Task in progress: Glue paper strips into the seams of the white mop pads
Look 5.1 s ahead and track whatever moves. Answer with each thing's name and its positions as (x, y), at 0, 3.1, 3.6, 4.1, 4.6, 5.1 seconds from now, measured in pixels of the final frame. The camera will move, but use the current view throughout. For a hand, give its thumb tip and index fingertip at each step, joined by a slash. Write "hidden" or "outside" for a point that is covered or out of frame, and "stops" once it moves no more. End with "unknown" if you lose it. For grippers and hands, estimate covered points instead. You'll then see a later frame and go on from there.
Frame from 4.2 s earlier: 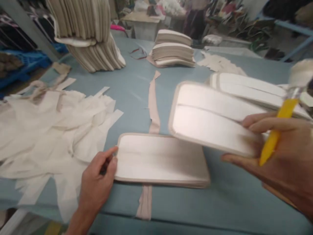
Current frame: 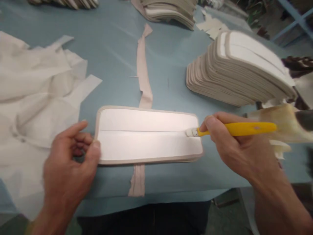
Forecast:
yellow-handled glue brush: (223, 130) hidden (175, 176) (166, 207) (133, 125) (127, 114)
white paper strip: hidden outside (37, 166) (108, 219) (117, 156) (124, 146)
left hand: (93, 144)/(78, 123) outside unknown

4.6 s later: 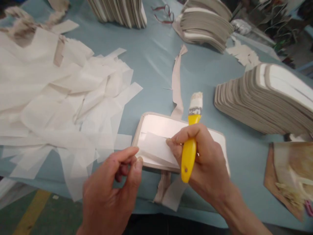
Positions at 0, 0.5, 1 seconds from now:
yellow-handled glue brush: (191, 136) (175, 123) (174, 123)
white paper strip: (174, 160) (169, 151) (173, 153)
left hand: (136, 158)/(134, 150) (131, 146)/(132, 139) (141, 136)/(144, 129)
right hand: (172, 140)/(179, 145) (165, 132)/(166, 134) (163, 132)/(163, 133)

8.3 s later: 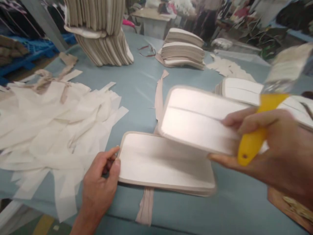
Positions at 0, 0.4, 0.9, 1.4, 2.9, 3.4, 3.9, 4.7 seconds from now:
yellow-handled glue brush: (269, 108) (181, 151) (178, 154) (170, 166) (209, 163) (262, 170) (215, 166) (146, 150)
white mop pad with beige trim: (267, 98) (158, 155) (158, 158) (163, 159) stops
left hand: (116, 159)/(117, 150) (109, 161)/(118, 152) (117, 163)/(121, 153) (118, 162)/(119, 155) unknown
right hand: (201, 153)/(226, 138) (162, 180)/(169, 172) (154, 185)/(166, 172) (177, 167)/(161, 158) (201, 152)/(194, 162) (251, 158)/(242, 168) (203, 154)/(203, 169) (139, 138)/(136, 153)

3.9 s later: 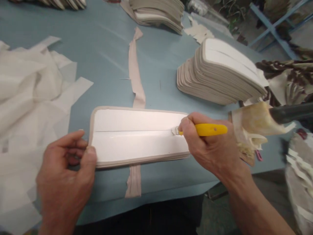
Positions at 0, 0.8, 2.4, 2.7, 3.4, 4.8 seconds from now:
yellow-handled glue brush: (197, 130) (119, 125) hidden hidden (169, 181) (131, 123)
white paper strip: hidden hidden (16, 168) (16, 155) hidden (118, 144)
left hand: (91, 148)/(79, 132) (89, 151)/(83, 136) outside (3, 165)/(19, 156) unknown
right hand: (186, 120)/(185, 135) (105, 112)/(106, 133) unknown

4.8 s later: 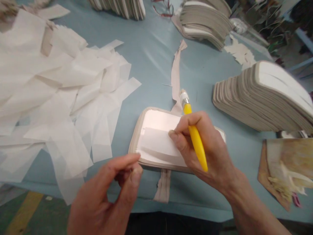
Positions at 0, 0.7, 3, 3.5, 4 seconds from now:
yellow-handled glue brush: (193, 129) (179, 123) (244, 138) (276, 143) (214, 130)
white paper strip: (169, 145) (167, 136) (170, 135) (176, 137) (176, 137)
right hand: (174, 134)/(179, 136) (168, 129)/(166, 127) (226, 141)/(228, 140) (236, 144)/(242, 144) (200, 138)/(201, 139)

